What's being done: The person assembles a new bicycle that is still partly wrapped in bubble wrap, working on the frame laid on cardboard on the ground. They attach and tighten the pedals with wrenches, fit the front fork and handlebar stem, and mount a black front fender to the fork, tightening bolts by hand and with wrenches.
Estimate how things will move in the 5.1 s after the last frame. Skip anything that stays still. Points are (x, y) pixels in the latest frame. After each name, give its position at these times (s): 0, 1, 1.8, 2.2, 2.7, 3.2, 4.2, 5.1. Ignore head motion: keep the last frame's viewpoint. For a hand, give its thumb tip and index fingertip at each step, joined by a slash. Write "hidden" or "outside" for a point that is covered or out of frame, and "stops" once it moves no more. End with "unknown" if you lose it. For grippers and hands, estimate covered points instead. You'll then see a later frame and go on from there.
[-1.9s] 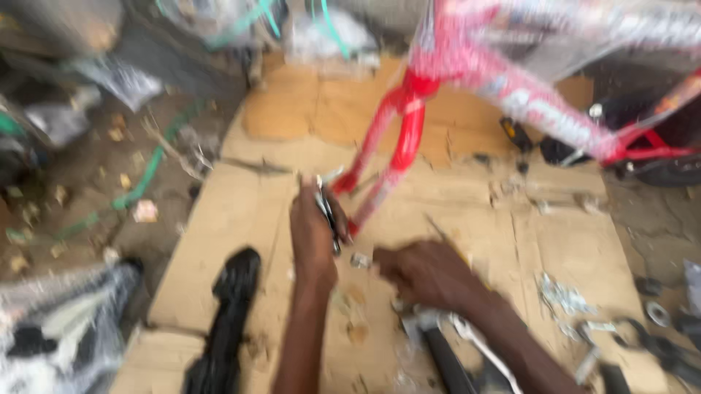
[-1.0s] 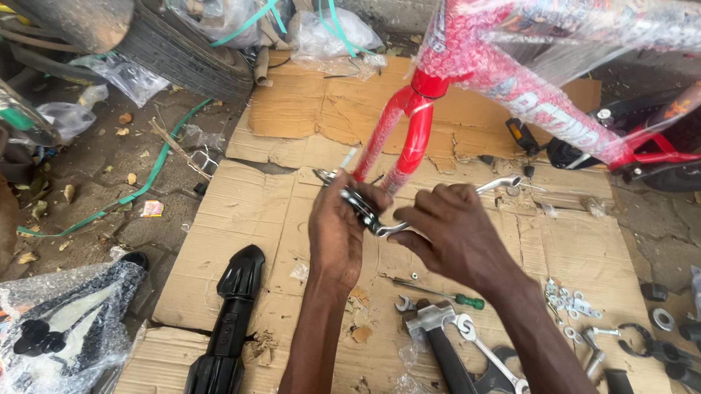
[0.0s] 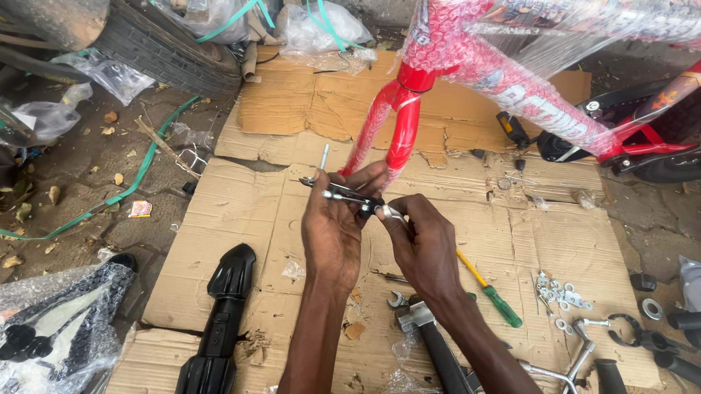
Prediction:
silver ring wrench: (401, 222) (421, 251) (429, 249) (425, 247) (424, 248) (420, 236) (382, 271) (427, 249)
left hand: (312, 174)/(343, 181) (313, 175)/(341, 181) (318, 174)/(345, 177) (323, 171)/(348, 175) (321, 171)/(347, 175) (300, 167)/(329, 171) (303, 176)/(331, 181) (305, 182)/(329, 191)
right hand: (381, 215)/(392, 213) (379, 231)/(382, 211) (383, 221)/(395, 222) (384, 225)/(396, 223) (384, 226)/(393, 221) (396, 223)/(390, 223) (387, 220)/(377, 232) (392, 224)/(390, 230)

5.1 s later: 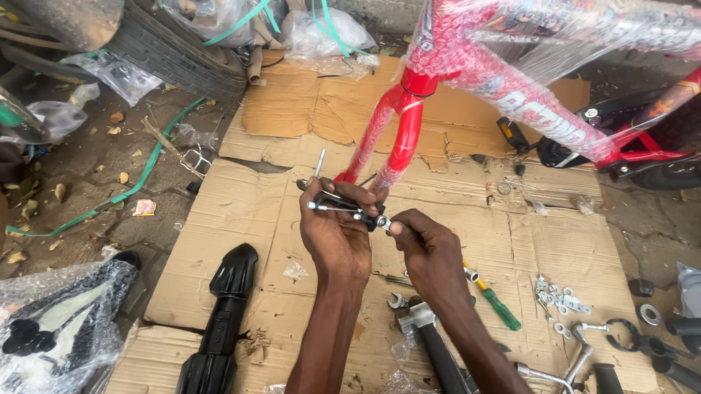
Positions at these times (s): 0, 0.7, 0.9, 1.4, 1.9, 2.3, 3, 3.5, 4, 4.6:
black and silver brake caliper: (342, 205) (346, 215) (329, 214) (285, 198) (228, 179) (215, 172) (276, 198) (301, 192) (324, 193) (276, 143)
silver ring wrench: (427, 250) (399, 304) (414, 310) (449, 324) (481, 337) stops
black plastic front fender: (223, 325) (223, 325) (223, 325) (223, 325) (219, 327) (298, 270) (392, 284) (521, 249) (476, 175) (351, 135)
left hand: (308, 183)/(332, 191) (317, 193)/(343, 192) (323, 187)/(343, 188) (254, 163)/(303, 177) (243, 166)/(252, 165) (224, 163)/(232, 153) (278, 175)/(285, 175) (310, 171)/(316, 176) (310, 163)/(322, 170) (297, 148)/(298, 145)
right hand: (393, 226)/(391, 231) (389, 274)/(391, 290) (396, 323)/(397, 321) (408, 274)/(406, 265) outside/(235, 365) (339, 308)/(333, 269) (397, 314)/(410, 258) (522, 270)/(523, 244) (507, 204)/(496, 167) (393, 178)/(373, 136)

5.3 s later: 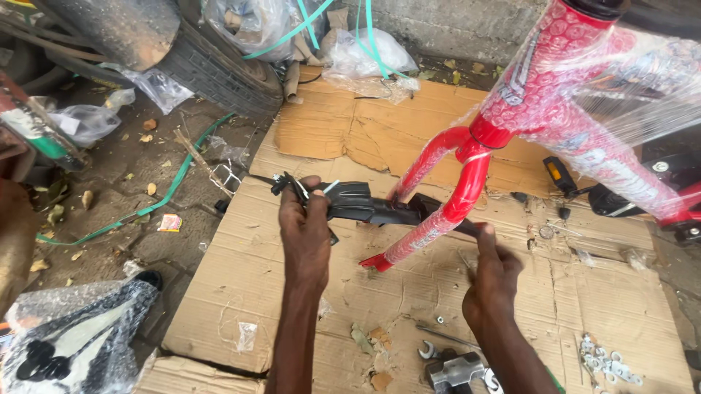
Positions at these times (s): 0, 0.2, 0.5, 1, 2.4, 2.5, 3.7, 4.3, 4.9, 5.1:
black and silver brake caliper: (303, 196) (307, 201) (320, 207) (306, 200) (371, 174) (376, 181) (392, 159) (418, 154) (439, 134) (441, 148)
black plastic front fender: (400, 210) (409, 213) (421, 202) (433, 194) (437, 183) (438, 182) (429, 175) (440, 170) (447, 160) (465, 168)
red bicycle front fork: (437, 195) (437, 195) (437, 195) (437, 195) (437, 195) (437, 195) (437, 195) (447, 193) (452, 190) (454, 191)
left hand: (319, 195)/(320, 182) (325, 202)/(326, 189) (338, 208)/(340, 201) (324, 219)/(312, 205) (403, 177)/(379, 177) (425, 195)/(372, 149) (401, 167)/(389, 165) (437, 152)/(417, 145) (466, 172)/(460, 154) (454, 179)/(445, 145)
right hand: (485, 229)/(482, 242) (482, 227)/(439, 236) (475, 197)/(467, 195) (477, 201)/(476, 188) (494, 185)/(479, 181) (496, 185)/(479, 181) (483, 197)/(455, 185) (494, 200)/(459, 182) (506, 211)/(482, 192) (527, 200)/(509, 197)

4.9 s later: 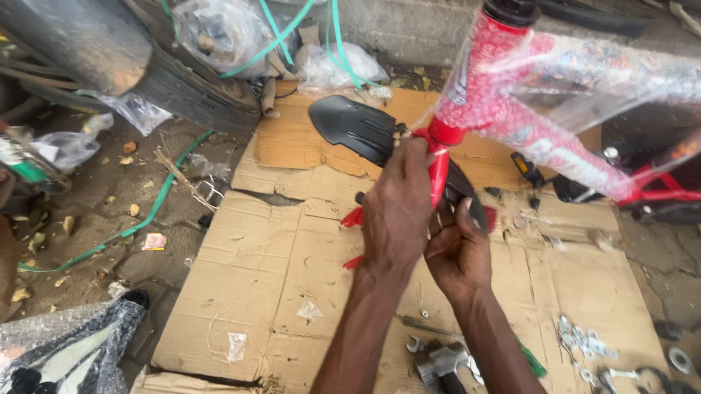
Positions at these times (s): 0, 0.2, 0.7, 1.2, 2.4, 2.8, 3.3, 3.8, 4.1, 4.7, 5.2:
black and silver brake caliper: (401, 136) (403, 147) (405, 135) (403, 139) (422, 151) stops
black plastic front fender: (411, 159) (427, 165) (420, 159) (423, 163) (423, 161) stops
left hand: (429, 168)/(422, 152) (418, 176)/(406, 144) (425, 176)/(420, 149) (424, 168)/(413, 142) (452, 183)/(411, 132) (448, 187)/(412, 135) (448, 186)/(409, 135) (450, 181)/(415, 144) stops
right hand: (472, 203)/(451, 187) (490, 191)/(475, 190) (479, 194)/(464, 194) (486, 193)/(470, 196) (457, 221)/(443, 218) (427, 318)/(425, 310) (483, 207)/(483, 194) (448, 160)/(447, 150) (448, 157)/(444, 148) (456, 136)/(446, 151) (457, 166)/(455, 145)

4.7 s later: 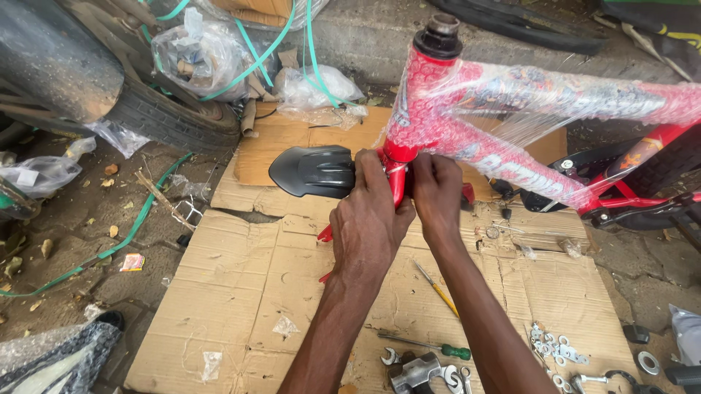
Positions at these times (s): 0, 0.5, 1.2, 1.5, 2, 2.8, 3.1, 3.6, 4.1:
black and silver brake caliper: (382, 165) (382, 165) (382, 166) (370, 166) (370, 176) stops
red bicycle front fork: (386, 200) (386, 199) (385, 200) (376, 206) (379, 211) stops
left hand: (411, 201)/(373, 159) (409, 199)/(370, 159) (413, 190)/(370, 157) (402, 217)/(364, 183) (387, 203)/(371, 194) (401, 203)/(390, 181) (404, 199)/(393, 184) (403, 202)/(399, 178) (400, 204)/(395, 192)
right hand: (418, 153)/(411, 167) (418, 182)/(416, 162) (406, 183)/(407, 163) (420, 202)/(427, 155) (430, 198)/(425, 159) (412, 187)/(410, 163) (407, 181)/(406, 165) (408, 174)/(408, 169) (434, 219)/(443, 206)

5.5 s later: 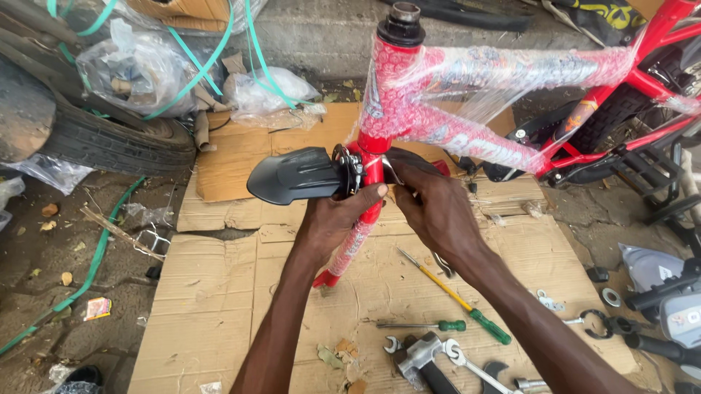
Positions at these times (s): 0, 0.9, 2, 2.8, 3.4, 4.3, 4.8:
silver ring wrench: (417, 216) (433, 236) (390, 206) (451, 178) (395, 221) (443, 180) (396, 205)
left hand: (383, 189)/(375, 181) (383, 188)/(372, 175) (383, 189)/(373, 182) (384, 188)/(372, 181) (383, 188)/(375, 170) stops
right hand: (399, 193)/(394, 167) (446, 225)/(434, 223) (387, 225)/(390, 190) (422, 167)/(411, 156) (391, 206)/(391, 159) (406, 170)/(395, 161) (390, 190)/(382, 156)

